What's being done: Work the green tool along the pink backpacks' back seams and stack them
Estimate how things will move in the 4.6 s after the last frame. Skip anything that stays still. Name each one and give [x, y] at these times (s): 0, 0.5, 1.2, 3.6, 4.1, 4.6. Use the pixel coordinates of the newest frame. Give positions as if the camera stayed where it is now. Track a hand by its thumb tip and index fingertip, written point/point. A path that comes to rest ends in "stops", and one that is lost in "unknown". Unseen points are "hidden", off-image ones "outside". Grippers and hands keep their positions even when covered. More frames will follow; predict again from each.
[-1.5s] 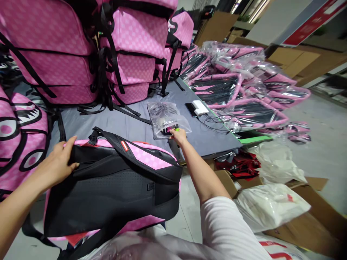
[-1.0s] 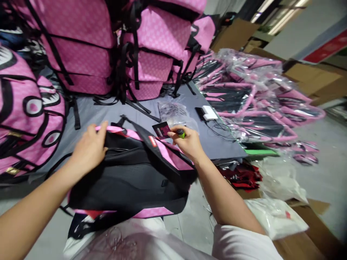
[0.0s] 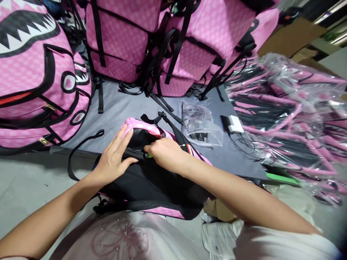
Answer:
pink shark backpack with black back: [152, 173] [153, 173] [154, 179] [206, 211] hidden hidden
green-handled tool: [148, 154] [146, 153] [132, 144] [231, 259] hidden hidden
left hand: [135, 157]/[132, 129] [127, 156]/[115, 134] [125, 156]/[118, 139] [173, 212]/[182, 181] unknown
right hand: [154, 152]/[149, 155] [149, 149]/[144, 150] [129, 149]/[122, 149] [203, 234]/[197, 228] unknown

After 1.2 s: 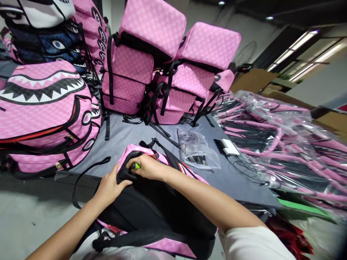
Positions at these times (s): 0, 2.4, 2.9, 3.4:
pink shark backpack with black back: [157, 202] [210, 235] hidden outside
green-handled tool: [136, 166] outside hidden hidden
left hand: [129, 179]/[123, 163] [176, 230]/[180, 197] unknown
right hand: [133, 171]/[127, 171] outside unknown

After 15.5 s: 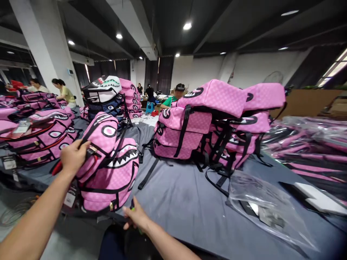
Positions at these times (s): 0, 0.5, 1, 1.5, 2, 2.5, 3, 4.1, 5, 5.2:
green-handled tool: [136, 217] [175, 237] outside [224, 251] [220, 242] [215, 233] [211, 224] [206, 219] stops
pink shark backpack with black back: [98, 144] [130, 185] [165, 228] [169, 221] [171, 231] [160, 226] [160, 219] [158, 212] stops

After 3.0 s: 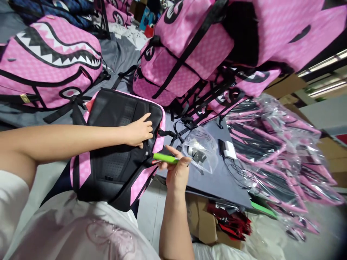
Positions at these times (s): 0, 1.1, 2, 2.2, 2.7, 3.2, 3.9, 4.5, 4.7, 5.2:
green-handled tool: [165, 158] [162, 153] [163, 154] [162, 154] [160, 149] [162, 147] [163, 149] [201, 168] [188, 152] [153, 159]
pink shark backpack with black back: [118, 148] [118, 143] [117, 143] [117, 143] [116, 135] [117, 134] [121, 144] [166, 192] [137, 185] [134, 176]
left hand: [142, 146]/[147, 137] [143, 145]/[141, 143] stops
right hand: [184, 153]/[164, 147] [156, 146]/[156, 151] [157, 146]/[156, 151] [157, 146]/[155, 151] [157, 143]/[156, 149] [159, 141]/[157, 147] [156, 143]/[154, 148] [186, 176]/[183, 166] [179, 154]/[173, 139] [140, 158]/[140, 148]

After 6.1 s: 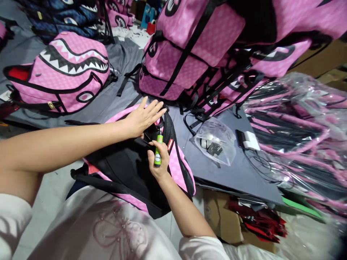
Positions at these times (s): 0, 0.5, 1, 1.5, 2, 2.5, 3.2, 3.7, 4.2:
green-handled tool: [158, 149] [163, 150] [161, 142] [158, 141] [154, 139] [157, 139] [154, 138] [156, 140] [155, 143]
left hand: [144, 132]/[166, 112] [147, 129]/[162, 110] [146, 127]/[158, 104] [147, 125]/[159, 105] [149, 123]/[158, 105] [148, 122]/[157, 105] [149, 123]/[157, 106] [147, 123]/[157, 106] [133, 135]/[157, 108]
right hand: [150, 152]/[151, 143] [155, 149]/[158, 139] [156, 142]/[152, 137] [154, 143]/[146, 137] [155, 142]/[144, 137] [152, 143]/[148, 137] [156, 143]/[144, 139] [153, 143]/[145, 138] [152, 146]/[145, 139]

